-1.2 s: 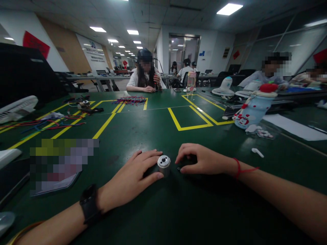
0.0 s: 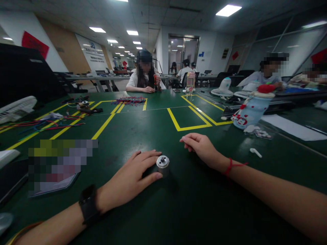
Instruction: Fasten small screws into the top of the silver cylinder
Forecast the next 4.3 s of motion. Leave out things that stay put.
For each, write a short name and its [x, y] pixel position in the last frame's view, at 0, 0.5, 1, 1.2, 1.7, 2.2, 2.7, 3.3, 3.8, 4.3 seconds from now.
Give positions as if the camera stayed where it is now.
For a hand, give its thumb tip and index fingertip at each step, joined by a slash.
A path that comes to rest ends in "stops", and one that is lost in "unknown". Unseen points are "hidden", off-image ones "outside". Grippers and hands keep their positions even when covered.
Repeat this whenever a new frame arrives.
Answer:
small dark metal screw: [165, 159] [164, 158] [174, 169] [174, 169] [176, 170] [170, 154] [164, 159] [164, 159] [164, 159] [175, 168]
right hand: [182, 137]/[180, 142] [165, 161]/[162, 156] [179, 173]/[174, 171] [177, 171]/[173, 168] [185, 138]/[185, 141] [172, 155]/[170, 154] [173, 150]/[165, 147] [178, 143]/[176, 149] [166, 160]/[162, 156] [179, 172]/[176, 169]

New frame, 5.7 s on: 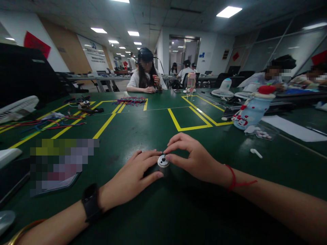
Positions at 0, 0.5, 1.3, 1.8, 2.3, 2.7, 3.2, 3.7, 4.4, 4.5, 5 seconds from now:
small dark metal screw: [165, 155] [163, 157] [166, 158] [166, 158] [162, 157] [175, 169] [178, 169] [177, 169] [165, 159] stops
right hand: [169, 156]/[166, 154] [167, 159]/[164, 158] [175, 148]/[171, 143] [177, 149]/[175, 149] [165, 157]/[163, 157] [180, 173]/[177, 171] [188, 133]/[186, 137] [181, 173]/[178, 167] [181, 138]/[181, 141] [186, 133]/[185, 138] [180, 141]/[180, 145]

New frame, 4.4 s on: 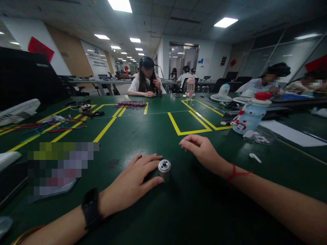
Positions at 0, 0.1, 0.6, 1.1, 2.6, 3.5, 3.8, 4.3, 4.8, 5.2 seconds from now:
small dark metal screw: [166, 163] [166, 163] [166, 163] [169, 154] [172, 157] [167, 163] [167, 163] [167, 153] hidden hidden
right hand: [181, 142]/[181, 146] [186, 137]/[184, 143] [180, 145]/[180, 150] [172, 157]/[171, 158] [173, 159]/[171, 157] [182, 142]/[179, 139] [180, 144]/[179, 144] [168, 155]/[167, 155] [178, 189]/[180, 183] outside/[189, 224]

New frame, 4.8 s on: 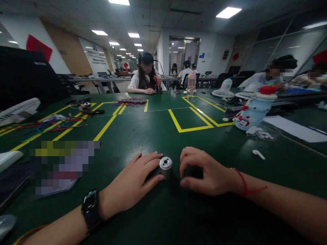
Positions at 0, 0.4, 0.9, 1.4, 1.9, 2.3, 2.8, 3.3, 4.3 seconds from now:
small dark metal screw: hidden hidden hidden hidden hidden [179, 171] [176, 163] [163, 162] [167, 166]
right hand: [179, 188]/[181, 181] outside/[191, 224] [170, 177]/[181, 176] [182, 178]/[182, 176] [182, 175]/[175, 170] [181, 175]/[179, 172] [178, 167]/[176, 165] [165, 165]/[163, 163] [185, 150]/[179, 150]

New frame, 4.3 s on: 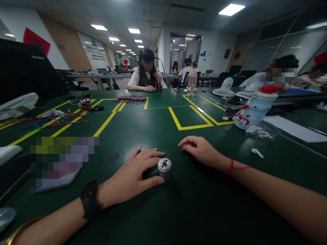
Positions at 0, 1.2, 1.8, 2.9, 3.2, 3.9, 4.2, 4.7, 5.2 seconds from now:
small dark metal screw: [166, 162] [166, 162] [175, 160] [163, 161] [163, 161] [158, 161] [170, 155] [174, 167] [176, 166]
left hand: [161, 180]/[167, 164] [159, 182]/[165, 157] [160, 180]/[167, 162] [161, 179]/[167, 163] [160, 179]/[167, 164] [161, 180]/[167, 162] [161, 180]/[166, 165] [160, 180]/[166, 164] [159, 179]/[166, 159]
right hand: [184, 147]/[179, 147] [183, 144]/[182, 145] [177, 164]/[176, 161] [180, 145]/[181, 152] [177, 150]/[179, 155] [158, 163]/[159, 162] [171, 157]/[169, 157] [178, 171]/[173, 168] [184, 150]/[183, 148]

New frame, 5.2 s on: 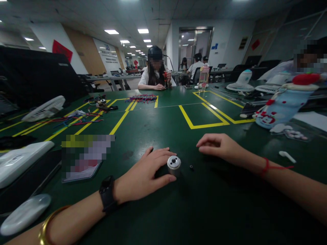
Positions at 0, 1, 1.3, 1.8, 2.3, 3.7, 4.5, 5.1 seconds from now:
small dark metal screw: [191, 167] [174, 157] [177, 159] stops
right hand: [199, 150]/[197, 148] [176, 159]/[175, 158] [183, 162]/[174, 158] [204, 132]/[198, 145] [179, 154]/[179, 154] [195, 167]/[191, 161] [187, 154]/[176, 150] [199, 142]/[193, 144]

